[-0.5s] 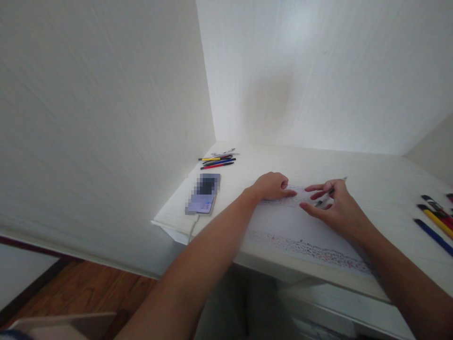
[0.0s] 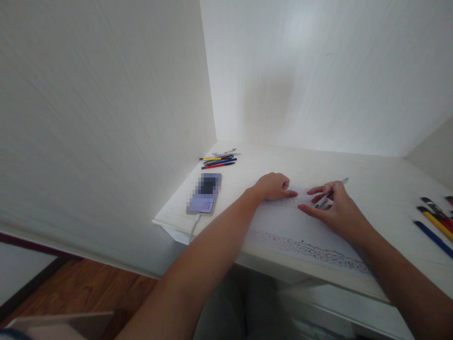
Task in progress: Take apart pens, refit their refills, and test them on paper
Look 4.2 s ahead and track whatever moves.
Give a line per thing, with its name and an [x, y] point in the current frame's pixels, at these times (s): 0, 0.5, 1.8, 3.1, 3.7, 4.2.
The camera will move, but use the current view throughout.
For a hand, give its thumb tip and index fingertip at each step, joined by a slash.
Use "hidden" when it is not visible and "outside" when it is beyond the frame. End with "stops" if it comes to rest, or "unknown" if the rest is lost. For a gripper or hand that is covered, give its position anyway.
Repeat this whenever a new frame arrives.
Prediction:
clear pen barrel: [330, 195] [337, 194] [336, 194] [331, 196] [329, 196] [366, 203]
right hand: [300, 205]/[325, 196] [316, 193]/[328, 192] [312, 194]/[319, 187] [305, 195]/[313, 192] [310, 195]/[336, 170] [354, 201]/[344, 198]

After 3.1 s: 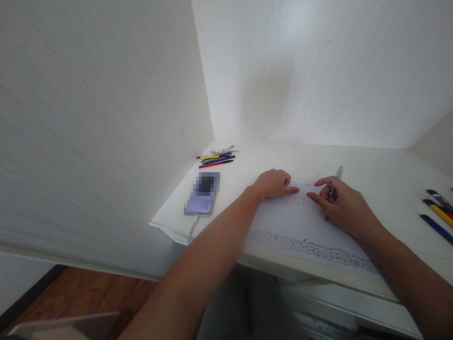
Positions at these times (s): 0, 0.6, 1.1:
clear pen barrel: [334, 192] [332, 192] [372, 198]
right hand: [308, 192]/[315, 188] [312, 192]/[339, 165] [359, 197]/[348, 194]

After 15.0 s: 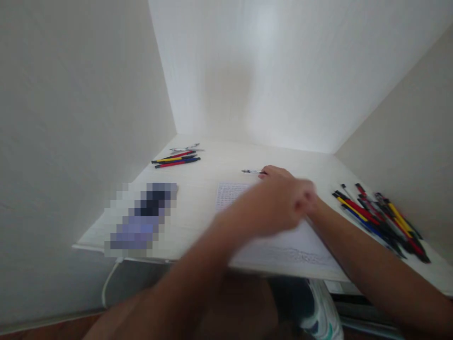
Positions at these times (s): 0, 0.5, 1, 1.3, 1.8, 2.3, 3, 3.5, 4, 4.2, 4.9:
clear pen barrel: [255, 172] [259, 174] [260, 170] [265, 168] [269, 169] [273, 168] [267, 167] [264, 172] [265, 174] [265, 177] [266, 181]
left hand: [288, 177]/[286, 180] [251, 173]/[250, 173] [254, 175]/[250, 174] [258, 175]/[252, 175] [261, 173]/[257, 170] [262, 170]/[252, 177] [262, 169]/[257, 168] [253, 165]/[252, 168] [253, 168]/[252, 172] [254, 174]/[251, 177] [256, 183]/[253, 189]
right hand: [259, 175]/[261, 180] [263, 177]/[267, 185] [269, 163]/[270, 170] [280, 149]/[269, 164] [278, 155]/[282, 180] [279, 157]/[290, 178] [271, 159]/[284, 177] [264, 169]/[261, 173] [261, 177]/[262, 175] [261, 176]/[262, 178] [257, 185]/[256, 185]

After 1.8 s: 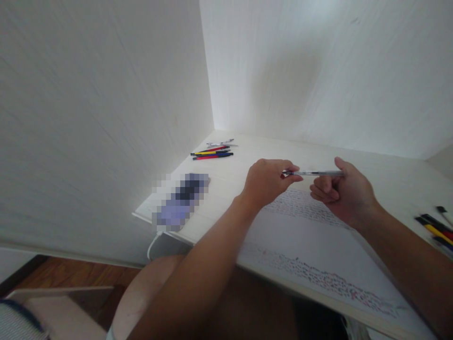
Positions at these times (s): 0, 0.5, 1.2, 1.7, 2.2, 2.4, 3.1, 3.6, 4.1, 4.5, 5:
clear pen barrel: [315, 173] [322, 172] [313, 170] [309, 176] [309, 179] [309, 181] [310, 186] [312, 186] [309, 183] [310, 185] [309, 187]
left hand: [304, 176]/[298, 172] [306, 172]/[291, 180] [306, 172]/[299, 170] [294, 166]/[293, 169] [293, 170]/[292, 174] [294, 176]/[290, 179] [295, 188]/[290, 193] [292, 186]/[289, 188] [284, 183]/[287, 188] [283, 185]/[287, 192] [290, 184]/[288, 184]
right hand: [332, 156]/[334, 189] [332, 159]/[346, 188] [320, 161]/[337, 186] [308, 172]/[304, 177] [303, 181]/[305, 179] [302, 180]/[304, 183] [296, 190]/[295, 189] [299, 188]/[299, 191] [300, 188]/[301, 184] [301, 189]/[300, 185] [299, 188]/[297, 189]

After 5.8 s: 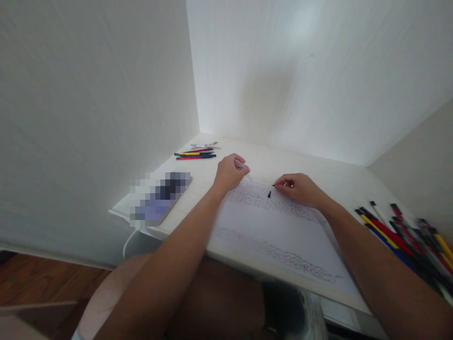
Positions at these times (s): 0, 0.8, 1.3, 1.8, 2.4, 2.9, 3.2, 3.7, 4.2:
clear pen barrel: [286, 184] [292, 171] [290, 173] hidden hidden hidden hidden hidden [269, 188]
black pen refill: hidden [262, 188] [262, 188] [263, 189] [267, 179] [267, 173] [274, 177] [290, 171] [271, 234]
left hand: [247, 170]/[244, 165] [242, 177]/[243, 174] [245, 177]/[247, 179] [253, 186]/[251, 188] [255, 176]/[256, 180] [258, 174]/[258, 172] [274, 175]/[266, 174] [254, 228]/[250, 206] [258, 230]/[255, 206]
right hand: [278, 186]/[276, 189] [283, 176]/[284, 166] [289, 177]/[286, 166] [284, 182]/[281, 177] [278, 180]/[273, 182] [279, 180]/[276, 170] [272, 180]/[270, 182] [283, 171]/[284, 173] [261, 236]/[259, 234]

